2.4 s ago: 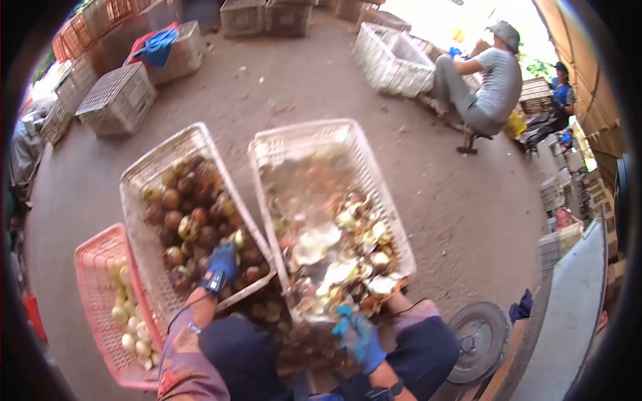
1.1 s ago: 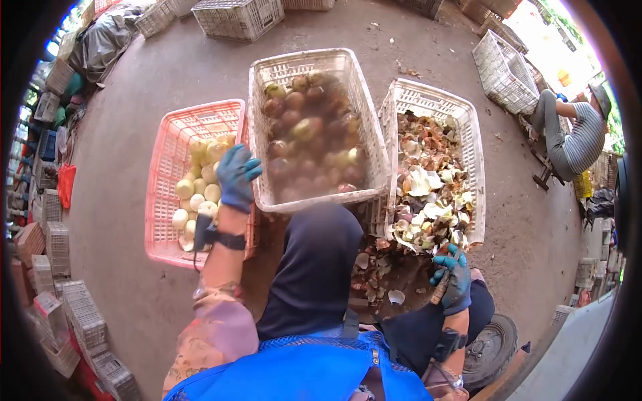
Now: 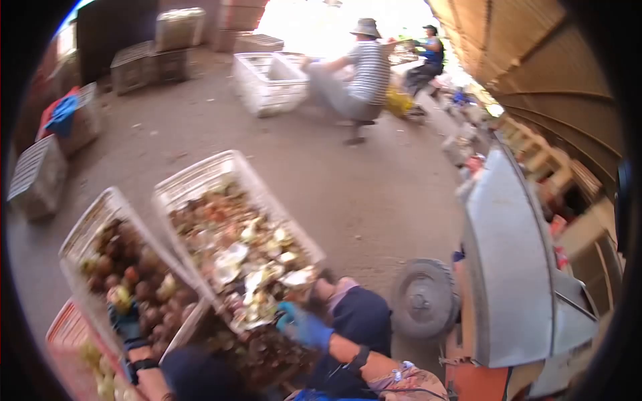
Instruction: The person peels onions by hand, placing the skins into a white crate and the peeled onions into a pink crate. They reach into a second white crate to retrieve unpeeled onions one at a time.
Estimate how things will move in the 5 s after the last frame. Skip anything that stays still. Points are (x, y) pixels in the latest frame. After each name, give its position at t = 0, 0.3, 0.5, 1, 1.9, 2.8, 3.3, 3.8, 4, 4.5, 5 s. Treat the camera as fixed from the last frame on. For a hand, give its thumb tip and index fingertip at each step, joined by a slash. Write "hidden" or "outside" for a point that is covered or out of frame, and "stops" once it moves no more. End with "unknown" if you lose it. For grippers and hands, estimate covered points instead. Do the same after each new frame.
small curved knife: (277, 317) (269, 315) (264, 331) (274, 357) (259, 360) (264, 345) (276, 337) (286, 331) (290, 328) (284, 325) (279, 321)
large reddish-skinned onion: (120, 298) (130, 314) (176, 346) (241, 351) (234, 347) (243, 339) (247, 337) (266, 318) (263, 314) (253, 324) (248, 316)
left hand: (115, 306)/(114, 293) (104, 327)/(120, 301) (134, 342)/(158, 317) (255, 348)/(248, 330) (223, 336)/(233, 329) (229, 335)/(233, 325) (228, 322)/(241, 320) (254, 316)/(257, 304) (256, 321)/(261, 305) (259, 331)/(249, 313) (256, 329)/(251, 313)
right hand: (280, 322)/(276, 317) (276, 327)/(266, 317) (275, 349)/(263, 337) (283, 360)/(273, 344) (284, 363)/(271, 349) (273, 349)/(270, 342) (273, 338)/(268, 330) (267, 313)/(266, 310) (274, 312)/(270, 312) (271, 308)/(271, 301) (275, 318)/(272, 296)

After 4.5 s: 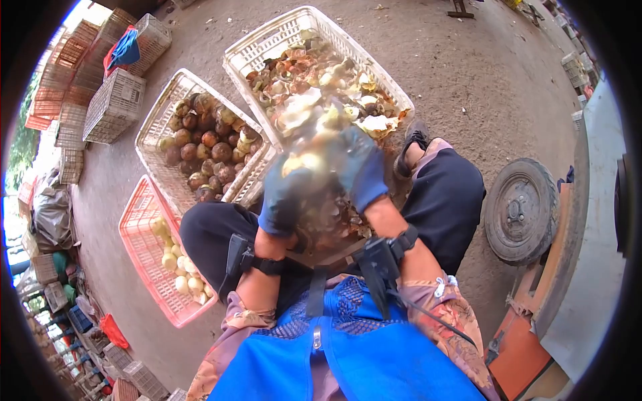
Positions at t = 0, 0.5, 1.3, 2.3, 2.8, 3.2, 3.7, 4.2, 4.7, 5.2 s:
large reddish-skinned onion: (304, 167) (297, 154) (294, 157) (295, 158) (299, 156) (295, 155) (303, 151) (299, 154) (306, 152) (305, 150)
left hand: (309, 176)/(303, 154) (306, 173)/(301, 151) (302, 160)/(296, 148) (305, 166)/(300, 156) (290, 165)/(290, 158) (296, 159)/(298, 150) (289, 156)/(295, 147) (278, 151)/(294, 148) (288, 158)/(295, 153) (278, 151)/(292, 146)
right hand: (325, 146)/(327, 139) (329, 160)/(332, 133) (317, 184)/(317, 169) (309, 186)/(317, 173) (317, 176)/(323, 165) (322, 180)/(326, 167) (320, 171)/(323, 161) (325, 180)/(324, 170) (315, 180)/(320, 170) (333, 177)/(324, 166)

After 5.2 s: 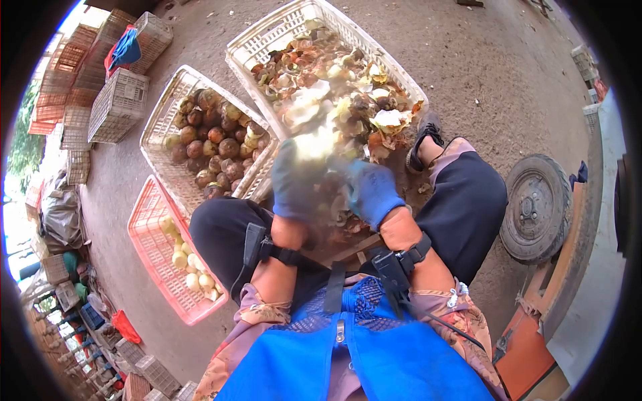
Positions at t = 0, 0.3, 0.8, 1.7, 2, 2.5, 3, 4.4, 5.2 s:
small curved knife: hidden hidden hidden (378, 122) (349, 152) (343, 161) (336, 165) (363, 144) (358, 168)
large reddish-skinned onion: (314, 148) (322, 150) (321, 146) (319, 150) (307, 153) (308, 161) (307, 164) (328, 157) (331, 159)
left hand: (286, 151)/(300, 144) (306, 163)/(305, 151) (310, 158)/(311, 142) (330, 173)/(333, 157) (296, 152)/(302, 141) (303, 158)/(297, 149) (315, 159)/(305, 145) (342, 169)/(329, 141) (361, 177)/(311, 127)
right hand: (344, 178)/(335, 166) (350, 180)/(347, 168) (342, 168)/(339, 151) (369, 132)/(374, 124) (344, 166)/(337, 155) (336, 179)/(331, 160) (335, 177)/(329, 178) (349, 171)/(349, 154) (356, 186)/(353, 169)

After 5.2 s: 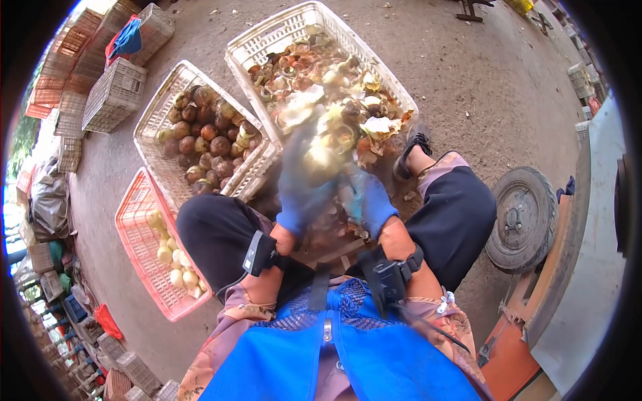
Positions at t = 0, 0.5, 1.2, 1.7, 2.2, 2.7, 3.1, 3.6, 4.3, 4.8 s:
small curved knife: (346, 170) hidden hidden (357, 158) (367, 167) (371, 144) (366, 147) (357, 152) (347, 163) (360, 143)
large reddish-skinned onion: (321, 159) (322, 160) (316, 164) (326, 164) (326, 170) (308, 149) (315, 153) (311, 168) (321, 172) (318, 163)
left hand: (348, 178)/(304, 128) (340, 173)/(303, 133) (320, 172)/(297, 138) (326, 177)/(312, 142) (332, 190)/(318, 141) (319, 169)/(305, 140) (320, 172)/(316, 138) (303, 161)/(302, 148) (327, 182)/(335, 162) (327, 184)/(326, 161)
right hand: (343, 188)/(342, 172) (344, 184)/(346, 175) (346, 187)/(343, 169) (357, 161)/(357, 155) (343, 171)/(343, 173) (359, 148)/(356, 150) (335, 171)/(327, 158) (341, 175)/(334, 166) (342, 178)/(342, 165) (342, 169)/(338, 159)

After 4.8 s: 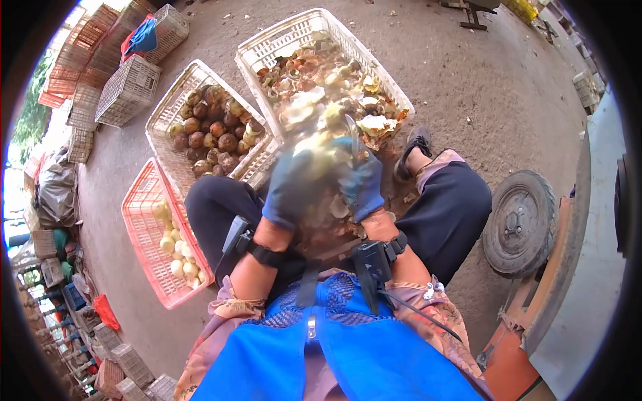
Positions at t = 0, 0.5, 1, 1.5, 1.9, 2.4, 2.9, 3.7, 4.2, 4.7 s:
small curved knife: (353, 135) (354, 136) (359, 129) (363, 122) (366, 118) (352, 156) (353, 185) (344, 169) (304, 162) (280, 176)
large reddish-skinned onion: (314, 154) (311, 152) (310, 152) (316, 158) (312, 146) (181, 159) (168, 253) hidden hidden hidden
yellowish mottled onion: hidden hidden hidden hidden hidden hidden hidden (201, 168) (172, 149) (253, 153)
left hand: (322, 175)/(322, 152) (309, 160)/(320, 151) (312, 171)/(317, 162) (322, 173)/(327, 164) (323, 174)/(325, 151) (172, 172)/(184, 155) (156, 245)/(160, 242) (214, 177)/(213, 172) (152, 153)/(171, 137) (240, 139)/(251, 135)
right hand: (335, 159)/(332, 150) (336, 151)/(337, 129) (328, 162)/(324, 148) (336, 146)/(331, 141) (342, 136)/(348, 126) (338, 161)/(336, 150) (340, 188)/(339, 166) (341, 176)/(340, 164) (298, 166)/(290, 153) (290, 188)/(280, 167)

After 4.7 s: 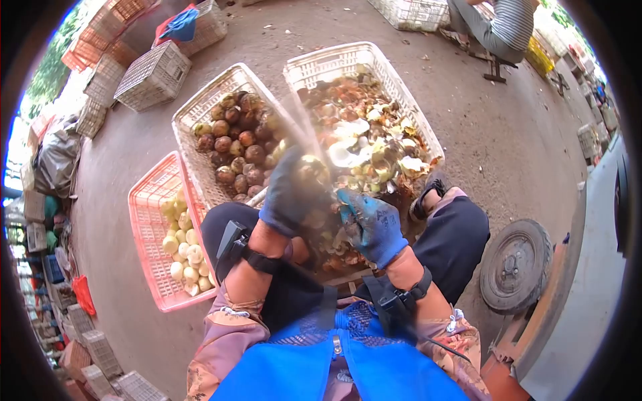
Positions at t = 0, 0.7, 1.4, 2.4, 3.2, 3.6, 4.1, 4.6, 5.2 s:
small curved knife: (339, 200) (361, 197) hidden hidden (422, 154) (376, 170) (366, 193) hidden hidden
yellowish mottled onion: (310, 172) (347, 174) (353, 172) (371, 161) (348, 156) (361, 152) (354, 158) stops
left hand: (303, 156)/(309, 154) (342, 175)/(336, 155) (347, 158)/(354, 164) (371, 157)/(372, 150) (358, 178)/(356, 160) (364, 155)/(361, 142) (347, 144)/(360, 144) (359, 154)/(358, 151) (359, 171)/(356, 166)
right hand: (346, 213)/(341, 192) (367, 209)/(368, 195) (373, 196)/(372, 184) (366, 180)/(362, 175) (403, 157)/(399, 159) (374, 175)/(378, 156) (368, 188)/(370, 179) (359, 195)/(363, 189) (365, 192)/(369, 184)

